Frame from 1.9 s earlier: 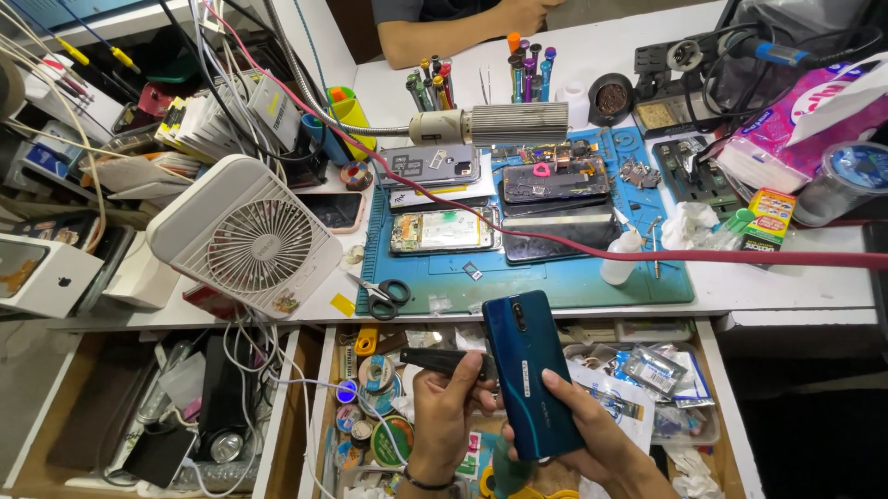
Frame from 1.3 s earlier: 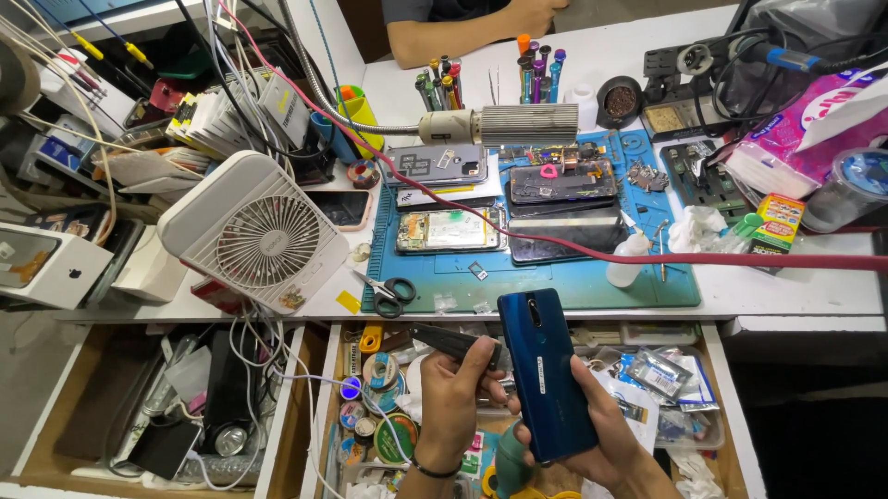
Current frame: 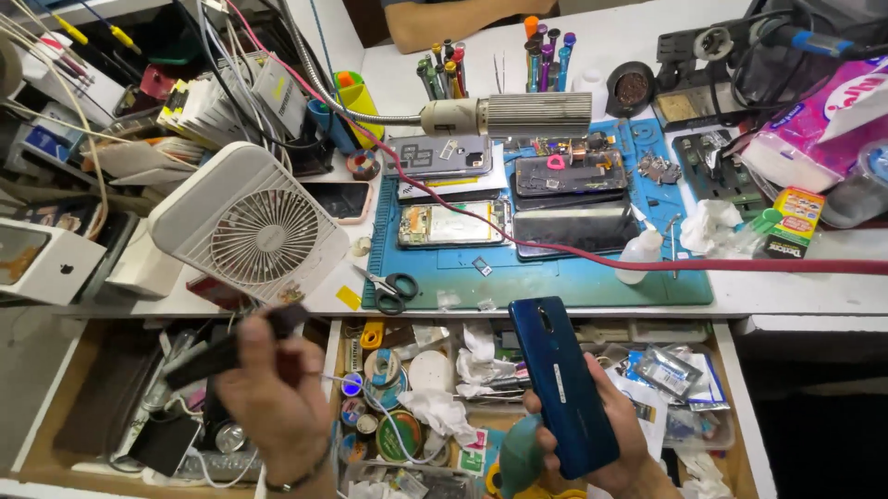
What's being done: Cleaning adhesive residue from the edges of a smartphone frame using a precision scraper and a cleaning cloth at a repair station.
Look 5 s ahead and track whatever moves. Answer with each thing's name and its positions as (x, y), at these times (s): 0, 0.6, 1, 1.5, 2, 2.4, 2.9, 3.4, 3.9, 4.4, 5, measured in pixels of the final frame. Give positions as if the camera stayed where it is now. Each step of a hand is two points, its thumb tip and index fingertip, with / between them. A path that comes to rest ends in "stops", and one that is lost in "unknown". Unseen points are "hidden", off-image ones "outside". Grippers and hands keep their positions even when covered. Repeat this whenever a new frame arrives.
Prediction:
blue-green smartphone: (565, 387) (577, 361) (590, 359) (586, 354) (576, 359) (572, 358) (569, 359) (555, 364) (569, 361) (566, 361) (575, 360)
black-handled scraper knife: (233, 347) (440, 358) (521, 306) (530, 301) stops
left hand: (256, 328)/(268, 323) (476, 347)/(481, 368) (536, 318)/(499, 301) (585, 455)/(595, 375) (550, 436)/(577, 418) (549, 446)/(572, 420) (544, 451)/(572, 423) (556, 423)/(567, 426) (529, 440)/(539, 413) (527, 445)/(533, 418) (544, 443)/(549, 423)
right hand: (588, 357)/(520, 371) (612, 342)/(541, 337) (640, 356)/(550, 338) (601, 360)/(566, 326) (594, 360)/(564, 324) (591, 359)/(562, 320) (590, 358)/(561, 322) (570, 373)/(547, 331) (605, 353)/(540, 344) (601, 354)/(541, 344) (611, 351)/(542, 344)

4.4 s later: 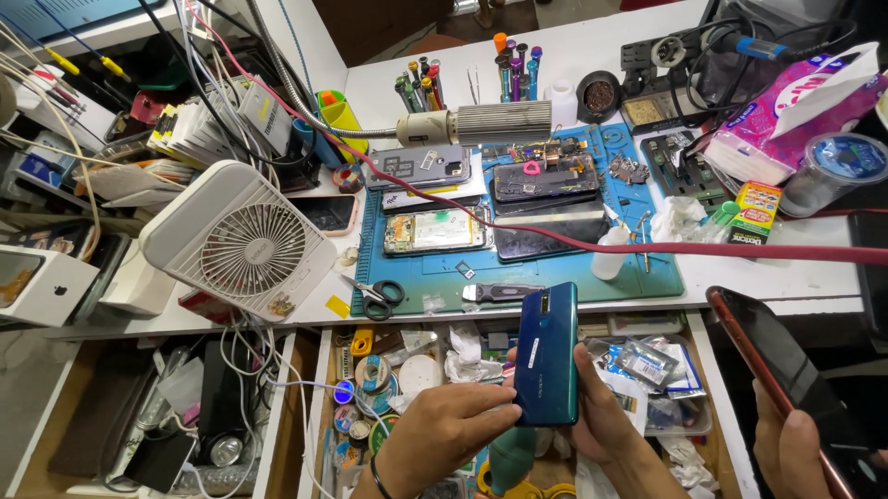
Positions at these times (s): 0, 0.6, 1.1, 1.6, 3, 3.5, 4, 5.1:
blue-green smartphone: (547, 353) (555, 351) (538, 374) (544, 363) (552, 364) stops
left hand: (511, 434)/(516, 407) (526, 430)/(529, 410) (533, 450)/(528, 423) (549, 447)/(539, 429) (539, 430)/(529, 420) (543, 435)/(532, 421) (549, 453)/(539, 416) (549, 441)/(537, 416)
right hand: (580, 345)/(525, 340) (589, 341)/(526, 340) (566, 354)/(500, 362) (574, 345)/(506, 348) (576, 342)/(511, 352) (576, 342)/(512, 351) (581, 339)/(520, 339) (583, 338)/(519, 343)

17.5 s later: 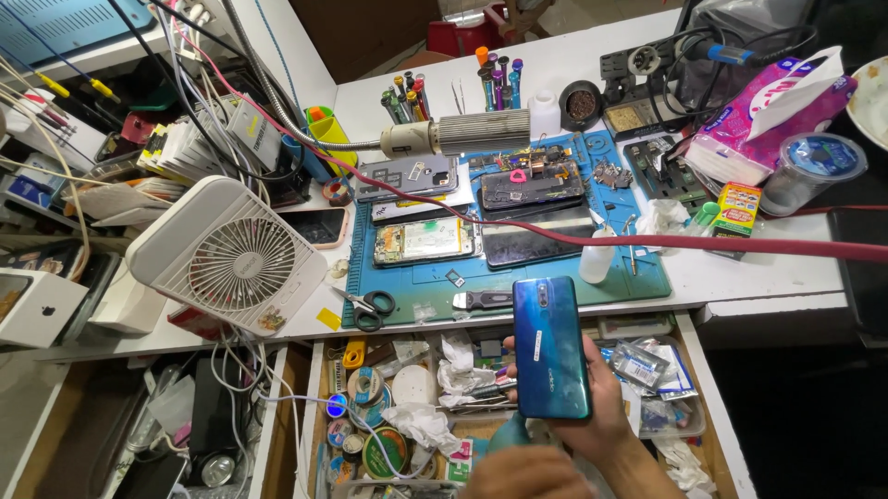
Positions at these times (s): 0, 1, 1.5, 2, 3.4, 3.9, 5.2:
blue-green smartphone: (551, 348) (548, 352) (530, 373) (542, 359) (540, 352) stops
left hand: (591, 486)/outside (529, 431)/(537, 413) (524, 410)/(533, 405) (530, 440)/(540, 411) (538, 405)/(536, 367) (547, 351)/(550, 309) (542, 339)/(543, 291)
right hand: (584, 333)/(520, 326) (583, 335)/(515, 338) (564, 340)/(504, 353) (575, 339)/(506, 349) (545, 364)/(538, 316) (542, 366)/(556, 306) (535, 371)/(550, 305)

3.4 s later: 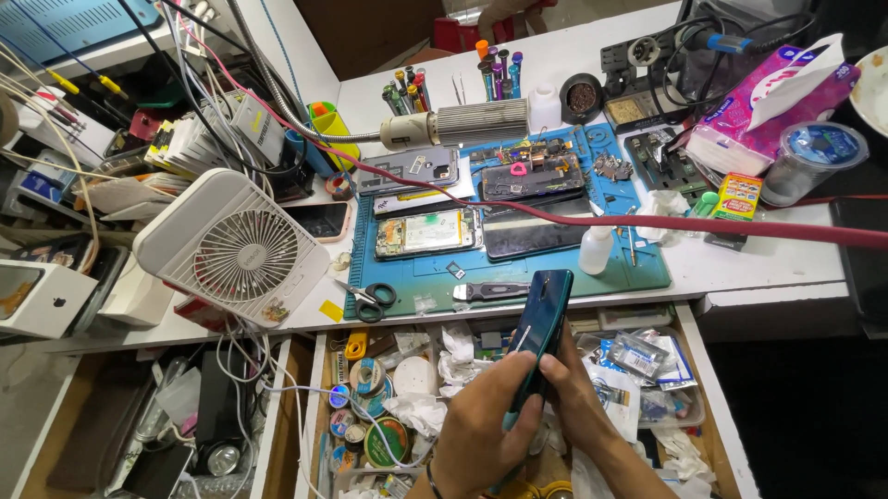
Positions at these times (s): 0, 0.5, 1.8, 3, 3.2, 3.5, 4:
left hand: (533, 395)/(531, 357) (544, 343)/(548, 301) (539, 331)/(540, 283) (540, 446)/(524, 302) (531, 435)/(531, 333) (530, 432)/(532, 358) (527, 382)/(529, 311)
right hand: (543, 356)/(536, 309) (539, 358)/(554, 299) (533, 363)/(549, 298) (574, 349)/(525, 336) (579, 346)/(532, 336) (590, 348)/(534, 341) (589, 350)/(536, 340)

